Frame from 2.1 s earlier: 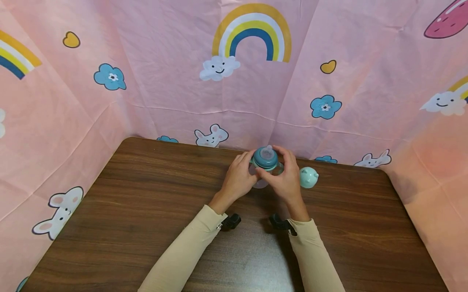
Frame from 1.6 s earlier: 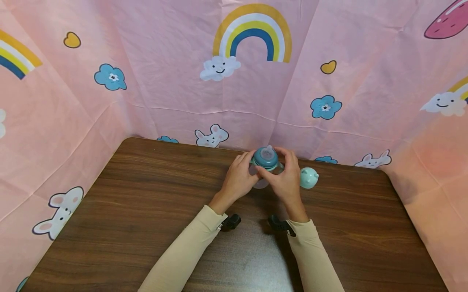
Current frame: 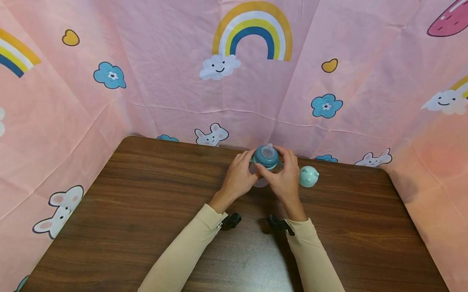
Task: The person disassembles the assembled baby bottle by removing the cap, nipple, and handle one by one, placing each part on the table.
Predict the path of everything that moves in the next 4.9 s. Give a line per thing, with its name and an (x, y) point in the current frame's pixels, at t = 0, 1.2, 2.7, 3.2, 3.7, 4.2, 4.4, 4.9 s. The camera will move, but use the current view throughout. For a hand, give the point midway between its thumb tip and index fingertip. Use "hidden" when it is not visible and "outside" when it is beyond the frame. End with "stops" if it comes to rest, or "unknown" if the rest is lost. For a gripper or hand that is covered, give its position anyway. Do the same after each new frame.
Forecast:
teal collar with clear nipple: (267, 155) (267, 155) (267, 154) (267, 152) (268, 151) (269, 151) (271, 151) (277, 149)
right hand: (257, 155) (258, 155) (257, 154) (259, 152) (259, 151) (261, 150) (262, 149) (269, 149)

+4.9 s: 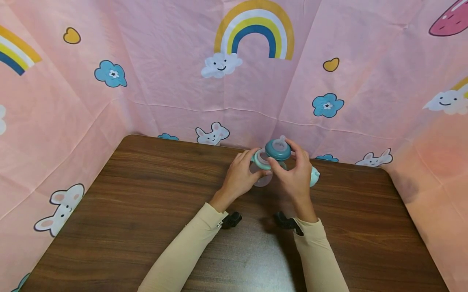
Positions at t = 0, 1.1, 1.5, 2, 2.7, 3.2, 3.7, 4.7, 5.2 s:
teal collar with clear nipple: (278, 148) (298, 151) (305, 151) (317, 154) (330, 163) (335, 169) (335, 176) (333, 182) (332, 182)
right hand: (270, 148) (289, 152) (296, 151) (308, 154) (322, 162) (326, 169) (327, 177) (325, 183) (325, 183)

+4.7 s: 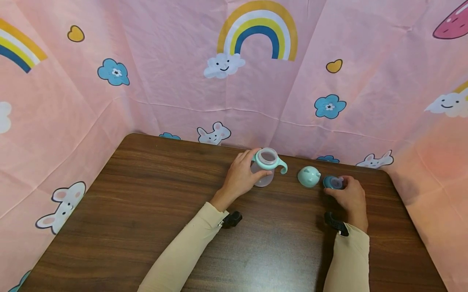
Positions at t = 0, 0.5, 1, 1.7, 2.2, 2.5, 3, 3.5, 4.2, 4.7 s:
right hand: (326, 184) (326, 184) (325, 184) (326, 182) (329, 172) (322, 165) (293, 162) (277, 165) stops

